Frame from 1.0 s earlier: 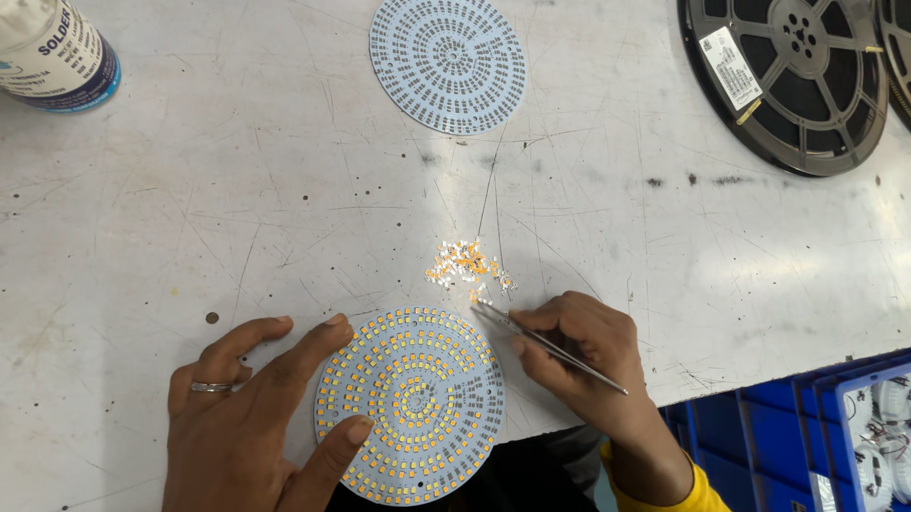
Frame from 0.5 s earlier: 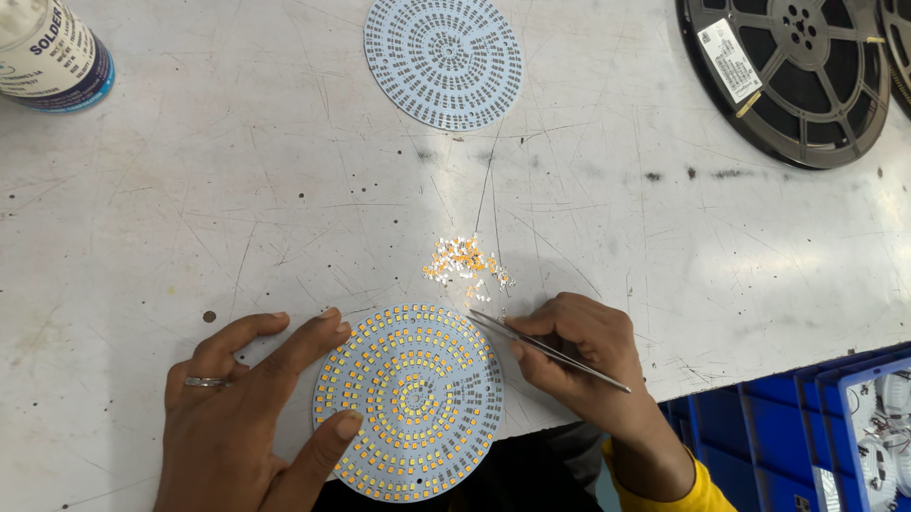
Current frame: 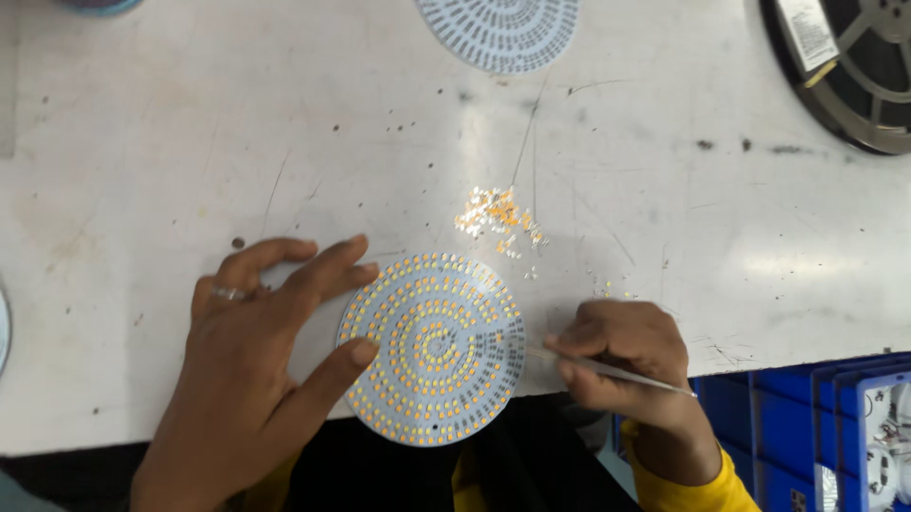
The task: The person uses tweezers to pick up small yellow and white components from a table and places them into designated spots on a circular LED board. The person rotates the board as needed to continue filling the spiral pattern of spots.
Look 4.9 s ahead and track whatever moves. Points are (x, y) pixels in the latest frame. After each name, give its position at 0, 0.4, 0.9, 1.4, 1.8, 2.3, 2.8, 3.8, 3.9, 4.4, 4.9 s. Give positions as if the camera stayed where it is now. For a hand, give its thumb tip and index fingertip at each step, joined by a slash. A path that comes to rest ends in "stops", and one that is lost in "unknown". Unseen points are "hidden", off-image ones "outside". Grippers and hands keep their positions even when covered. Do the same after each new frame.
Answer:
metal tweezers: (619, 371) (573, 371) (597, 320) (572, 307) (566, 310) (567, 311) (605, 355) (574, 286) (573, 290) (570, 299) (580, 316)
left hand: (370, 343)/(353, 243) (388, 336)/(366, 231) (378, 339)/(363, 244) (375, 348)/(363, 269) (369, 351)/(359, 272) (367, 352)/(356, 274) (375, 339)/(361, 248) (372, 334)/(359, 251) (369, 338)/(358, 258) (369, 344)/(354, 273) (370, 338)/(358, 254)
right hand: (551, 359)/(554, 342) (538, 377)/(544, 364) (558, 309)/(564, 293) (539, 299)/(547, 281) (533, 304)/(543, 283) (534, 304)/(543, 282) (562, 356)/(567, 345) (541, 287)/(543, 271) (539, 285)/(545, 269) (534, 295)/(539, 276) (539, 320)/(540, 303)

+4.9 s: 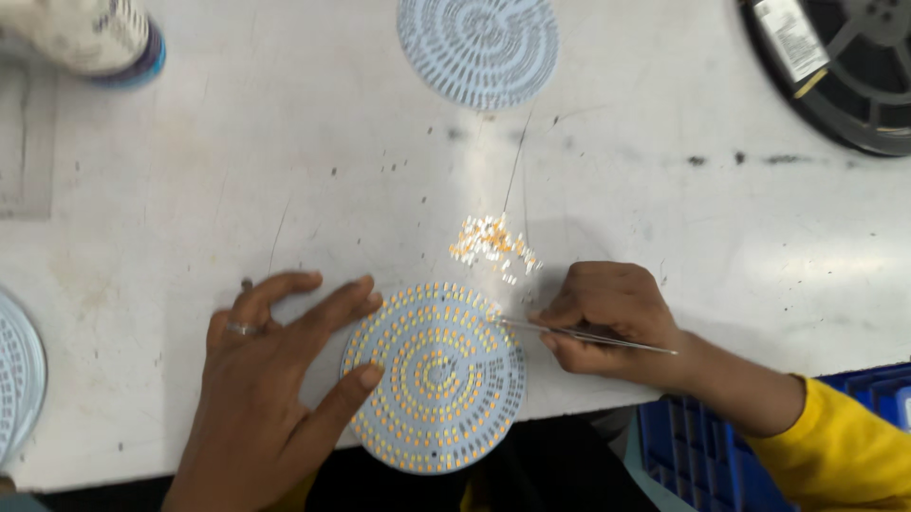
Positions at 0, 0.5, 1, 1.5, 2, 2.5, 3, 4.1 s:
metal tweezers: (584, 336) (576, 363) (622, 310) (711, 263) (689, 358) (680, 366) (714, 365) (614, 400)
round LED board with yellow chips: (433, 377) (436, 370) (436, 371) (407, 371) (407, 371) (407, 371) (417, 375) (441, 366)
left hand: (375, 366)/(361, 285) (389, 357)/(367, 273) (364, 359)/(348, 283) (308, 369)/(283, 318) (286, 412)/(271, 312) (248, 416)/(257, 338) (340, 413)/(308, 321) (397, 405)/(359, 295)
right hand: (543, 341)/(542, 325) (544, 375)/(536, 357) (593, 312)/(591, 296) (699, 253)/(689, 263) (652, 350)/(657, 345) (643, 359)/(653, 348) (663, 348)/(665, 342) (574, 398)/(578, 381)

